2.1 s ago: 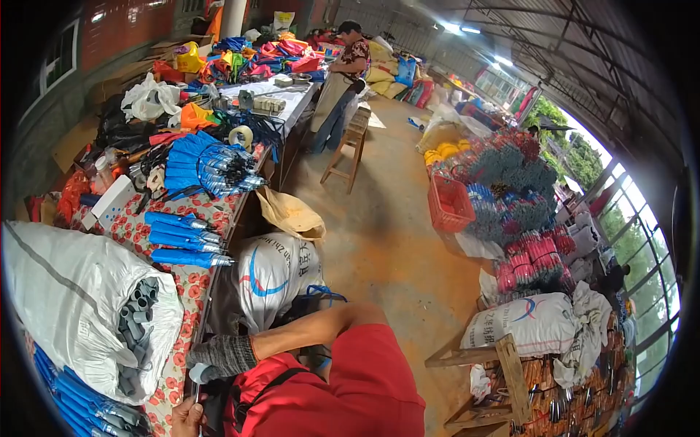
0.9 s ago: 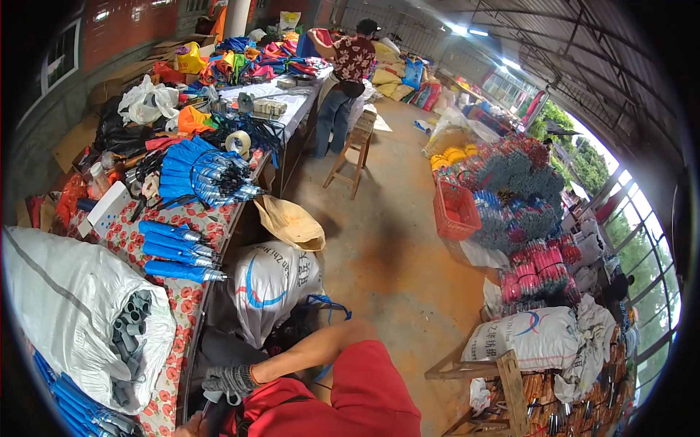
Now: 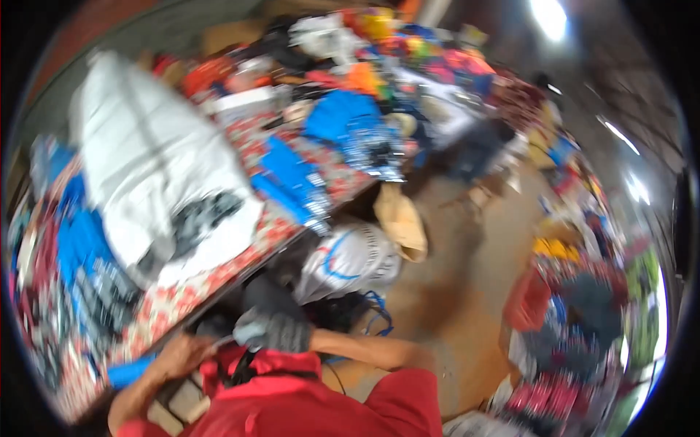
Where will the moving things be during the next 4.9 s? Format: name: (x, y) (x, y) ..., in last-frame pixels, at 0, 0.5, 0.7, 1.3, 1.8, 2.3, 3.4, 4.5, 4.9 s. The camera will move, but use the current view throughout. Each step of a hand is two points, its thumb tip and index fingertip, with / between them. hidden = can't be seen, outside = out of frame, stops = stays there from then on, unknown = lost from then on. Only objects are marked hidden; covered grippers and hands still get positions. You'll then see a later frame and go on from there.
blue folded umbrella: (148, 365) (146, 358) (146, 356) (149, 353) (150, 352) (147, 350) (156, 365) (153, 368) (147, 360)
gray umbrella handle: (247, 333) (254, 321) (253, 321) (260, 310) (258, 303) (253, 299) (258, 329) (245, 335) (252, 333)
left hand: (213, 354)/(213, 346) (210, 343)/(211, 327) (216, 342)/(214, 329) (217, 335)/(216, 319) (214, 332)/(216, 313) (214, 326)/(213, 310) (232, 354)/(227, 347) (222, 357)/(222, 345) (223, 350)/(218, 341)
right hand: (242, 337)/(238, 330) (254, 324)/(250, 317) (253, 319)/(249, 313) (261, 305)/(257, 308) (257, 296)/(253, 287) (253, 297)/(249, 285) (263, 343)/(257, 327) (239, 339)/(238, 324) (249, 338)/(244, 325)

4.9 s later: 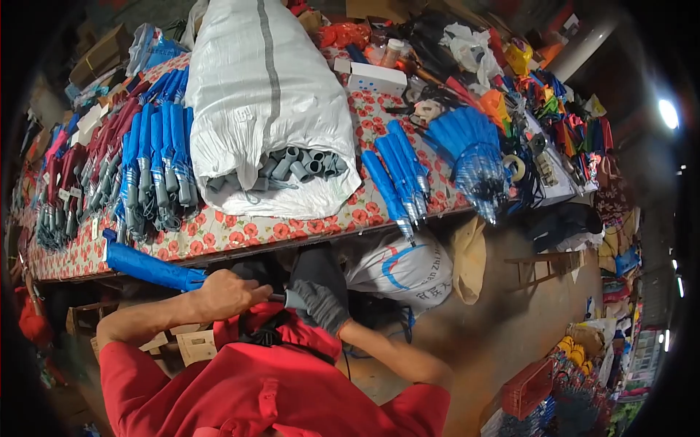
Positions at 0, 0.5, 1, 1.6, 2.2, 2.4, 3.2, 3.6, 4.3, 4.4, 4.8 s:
blue folded umbrella: (175, 276) (159, 289) (153, 303) (168, 288) hidden hidden (169, 268) (194, 263) (171, 182) (183, 170) (403, 120)
gray umbrella handle: (296, 299) (296, 302) (296, 310) (295, 279) (297, 285) (301, 285) (286, 293) (322, 301) (303, 276) stops
left hand: (260, 303)/(260, 292) (263, 311)/(271, 307) (259, 307)/(267, 308) (261, 299)/(263, 288) (260, 289)/(255, 287) (275, 282)/(269, 269) (260, 302)/(258, 289) (254, 295)/(264, 272) (237, 234)/(241, 222) (246, 240)/(255, 224) (297, 253)/(328, 235)
right hand: (291, 303)/(292, 289) (296, 310)/(297, 292) (291, 309)/(290, 288) (301, 294)/(294, 267) (285, 290)/(291, 286) (304, 269)/(304, 277) (290, 289)/(282, 290) (323, 297)/(321, 290) (294, 283)/(300, 264) (288, 290)/(297, 267) (319, 274)/(324, 260)

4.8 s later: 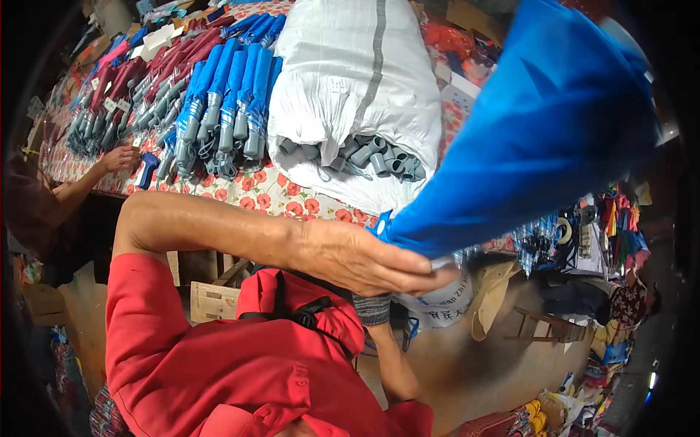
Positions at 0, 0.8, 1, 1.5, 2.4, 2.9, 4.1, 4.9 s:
blue folded umbrella: (503, 164) (354, 112) (314, 136) (263, 204) (228, 239) (242, 223) (244, 71) (243, 73)
gray umbrella handle: (361, 272) (365, 268) (362, 277) (372, 278) (372, 296) (359, 279) hidden (235, 112)
left hand: (392, 268)/(432, 263) (373, 233)/(388, 223) (343, 227)/(347, 219) (323, 263)/(329, 245) (327, 297)/(323, 290) (322, 274)/(317, 261) (225, 101)/(239, 91) (313, 188)/(333, 180)
right hand: (359, 268)/(369, 257) (349, 265)/(365, 250) (347, 280)/(365, 262) (360, 287)/(375, 264) (368, 297)/(379, 278) (359, 280)/(365, 271) (339, 264)/(343, 258) (446, 259)/(444, 259)

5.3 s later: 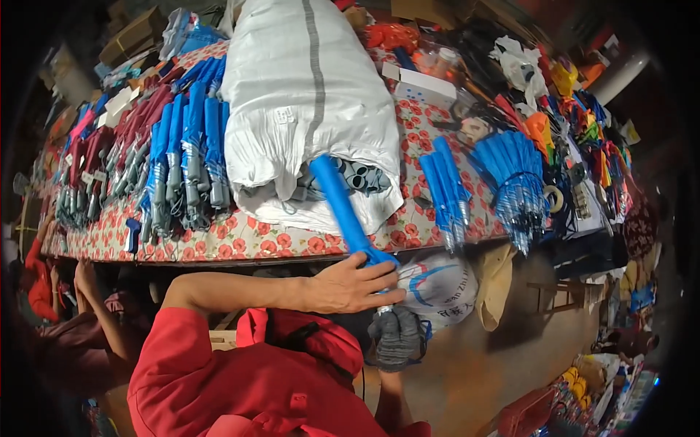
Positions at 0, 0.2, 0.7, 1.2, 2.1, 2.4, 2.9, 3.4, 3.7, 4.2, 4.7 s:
blue folded umbrella: (350, 224) (290, 268) (259, 322) (242, 322) (226, 292) (230, 295) (234, 292) (232, 289) (232, 288) (223, 284) (209, 283)
gray umbrella handle: hidden hidden hidden (373, 200) (373, 279) (374, 278) (371, 281) (368, 267) (367, 265) (360, 262) (337, 261)
left hand: (371, 295)/(396, 287) (330, 298)/(343, 292) (298, 320)/(305, 297) (305, 307)/(311, 295) (319, 293)/(317, 282) (324, 292)/(322, 281) (320, 294)/(320, 281) (317, 283)/(313, 273) (315, 284)/(313, 270) (310, 280)/(306, 270) (292, 272)/(293, 263)
right hand: (394, 311)/(392, 306) (363, 319)/(365, 311) (357, 206)/(364, 196) (365, 205)/(377, 199) (378, 293)/(367, 270) (379, 291)/(365, 267) (370, 296)/(360, 265) (371, 281)/(373, 255) (369, 276)/(370, 256) (368, 271)/(366, 254) (349, 262)/(344, 249)

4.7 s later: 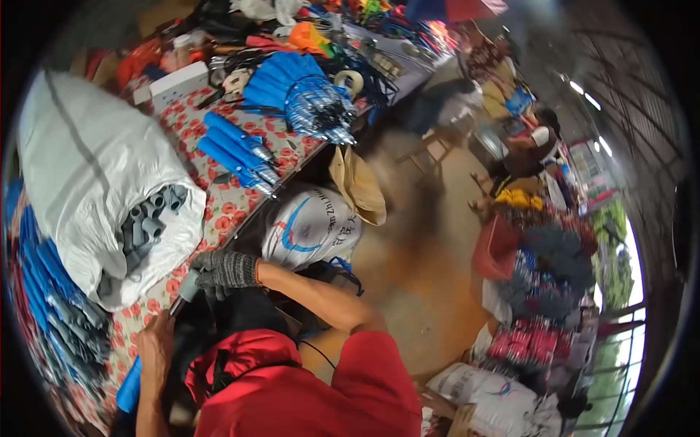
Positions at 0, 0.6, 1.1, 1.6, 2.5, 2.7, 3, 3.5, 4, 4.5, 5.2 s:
blue folded umbrella: (133, 382) (132, 372) (135, 377) (134, 392) (131, 365) (131, 376) (120, 382) (113, 367) (104, 363) (101, 369) (98, 369)
gray umbrella handle: (190, 284) (203, 285) (215, 297) (208, 310) (227, 320) (218, 322) (212, 328) (205, 303) (197, 312) (189, 325) (156, 319)
left hand: (170, 321)/(166, 314) (179, 319)/(174, 309) (193, 332)/(191, 316) (197, 338)/(199, 324) (208, 341)/(208, 328) (210, 349)/(215, 343) (200, 353)/(208, 345) (190, 329)/(192, 317) (186, 333)/(185, 318) (187, 349)/(197, 342) (177, 327)/(175, 319)
right hand: (197, 277)/(189, 269) (205, 281)/(201, 268) (215, 288)/(217, 290) (216, 304)/(211, 288) (233, 323)/(222, 309) (225, 323)/(212, 309) (236, 332)/(216, 316) (216, 301)/(208, 289) (206, 312)/(202, 294) (212, 324)/(197, 312) (202, 295)/(205, 290)

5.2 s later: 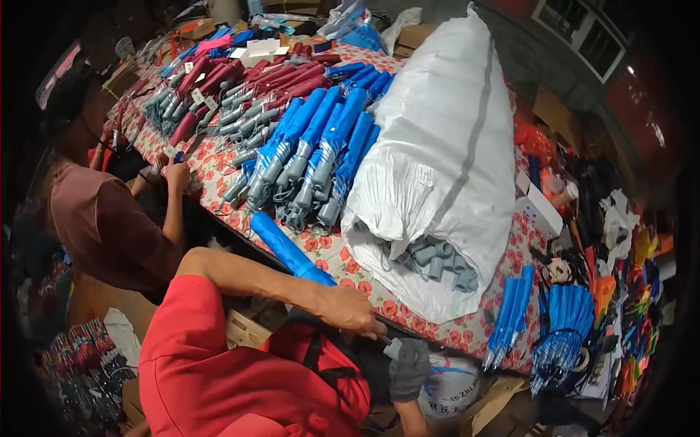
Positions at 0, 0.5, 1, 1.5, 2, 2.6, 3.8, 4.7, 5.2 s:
blue folded umbrella: (295, 260) (288, 242) (280, 279) (306, 263) (318, 248) (340, 124) (347, 140) stops
gray umbrella handle: (394, 350) (388, 335) (375, 348) (380, 339) (351, 328) hidden (312, 170) stops
blue folded umbrella: (502, 320) (502, 320) (502, 320) (502, 320) (502, 320) (502, 320) (499, 324) (359, 318) (356, 317)
left hand: (369, 342)/(372, 333) (347, 308)/(361, 292) (336, 343)/(350, 342) (347, 312)/(369, 307) (345, 312)/(358, 308) (321, 164)/(339, 162) (347, 241)/(372, 235) (356, 355)/(369, 354) (364, 358)/(385, 350)
right hand: (402, 354)/(403, 349) (412, 337)/(398, 338) (370, 352)/(378, 340) (382, 332)/(380, 332) (346, 335)/(352, 327) (403, 252)/(410, 247) (471, 359)/(474, 360) (366, 398)/(374, 394) (394, 389)/(409, 374)

